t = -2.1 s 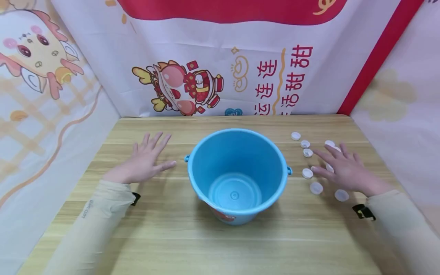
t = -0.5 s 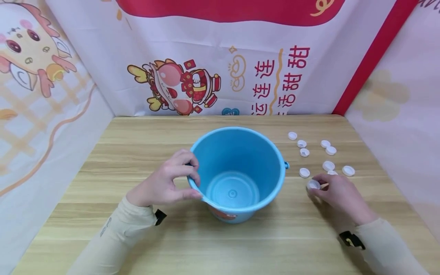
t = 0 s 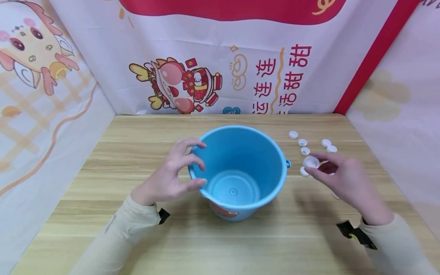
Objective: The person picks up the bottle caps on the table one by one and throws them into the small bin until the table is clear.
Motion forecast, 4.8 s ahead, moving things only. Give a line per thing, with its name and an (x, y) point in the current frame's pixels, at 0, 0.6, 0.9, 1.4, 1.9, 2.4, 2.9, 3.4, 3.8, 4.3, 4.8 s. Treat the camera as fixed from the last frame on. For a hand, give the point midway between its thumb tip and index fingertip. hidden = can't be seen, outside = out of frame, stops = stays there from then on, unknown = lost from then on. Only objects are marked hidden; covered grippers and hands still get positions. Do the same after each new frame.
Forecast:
white bottle cap: (311, 163) (268, 147) (246, 142) (227, 145) (222, 158) hidden hidden hidden hidden hidden hidden
white bottle cap: (294, 134) (294, 134) (294, 134) (294, 134) (294, 134) (294, 134) (294, 134) (294, 134) (293, 135) (294, 130) (288, 107)
left hand: (202, 177) (205, 178) (202, 182) (201, 183) (201, 184) stops
right hand: (304, 164) (261, 147) (238, 145) (219, 148) (216, 148) (249, 132) (300, 134) (299, 139) (289, 136) (287, 132) (279, 111)

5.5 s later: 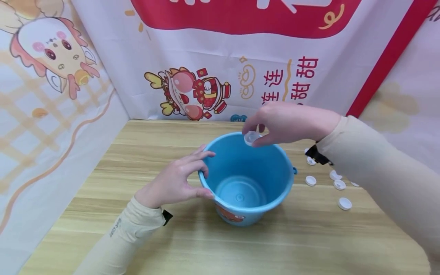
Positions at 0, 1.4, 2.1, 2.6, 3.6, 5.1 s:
white bottle cap: (252, 138) (220, 196) stops
white bottle cap: (307, 151) (307, 151) (307, 151) (307, 151) (309, 151) (245, 133)
right hand: (245, 144) (249, 137) (304, 143) (305, 149) (304, 152) (238, 136)

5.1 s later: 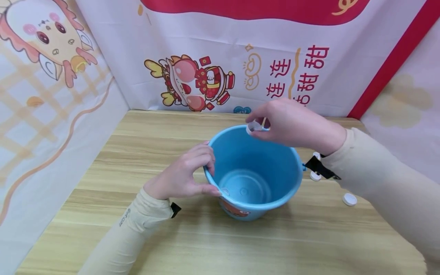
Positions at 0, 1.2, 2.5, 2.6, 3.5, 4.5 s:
white bottle cap: (254, 128) (242, 188) stops
right hand: (245, 131) (230, 147) (306, 152) (308, 158) (308, 176) (307, 177)

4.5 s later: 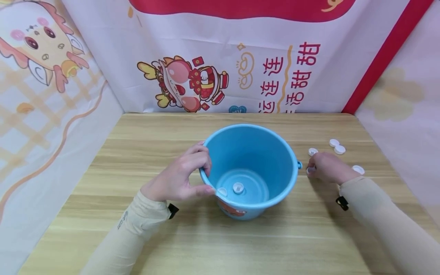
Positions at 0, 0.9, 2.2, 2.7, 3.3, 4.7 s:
white bottle cap: (311, 171) (311, 129) (240, 122) (232, 128) (244, 174) (244, 174)
right hand: (303, 173) (301, 130) (231, 129) (225, 134) (225, 138) (327, 149)

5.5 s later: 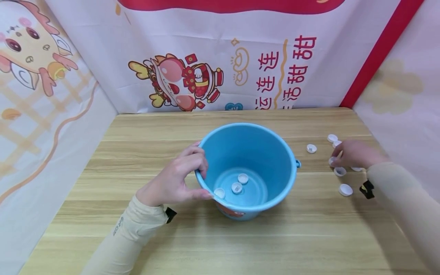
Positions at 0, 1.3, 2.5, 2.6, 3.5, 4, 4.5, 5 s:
white bottle cap: (335, 161) (325, 125) (249, 117) (245, 120) (232, 138) (226, 135) (225, 136) (222, 185)
left hand: (205, 186) (205, 187) (205, 186) (205, 185) (209, 162) (212, 169) (209, 181) (210, 180)
right hand: (328, 163) (314, 127) (241, 122) (237, 125) (223, 141) (217, 139) stops

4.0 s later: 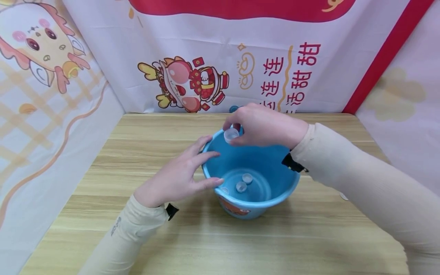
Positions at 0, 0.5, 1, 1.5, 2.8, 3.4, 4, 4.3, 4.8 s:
white bottle cap: (232, 135) (231, 136) (227, 184) stops
white bottle cap: hidden hidden hidden hidden (341, 150) (338, 132) (311, 111) (294, 109) (270, 112)
left hand: (217, 168) (214, 179) stops
right hand: (223, 139) (222, 139) (221, 141) (242, 121) (336, 151) (332, 134) (305, 115) (288, 112) (266, 116)

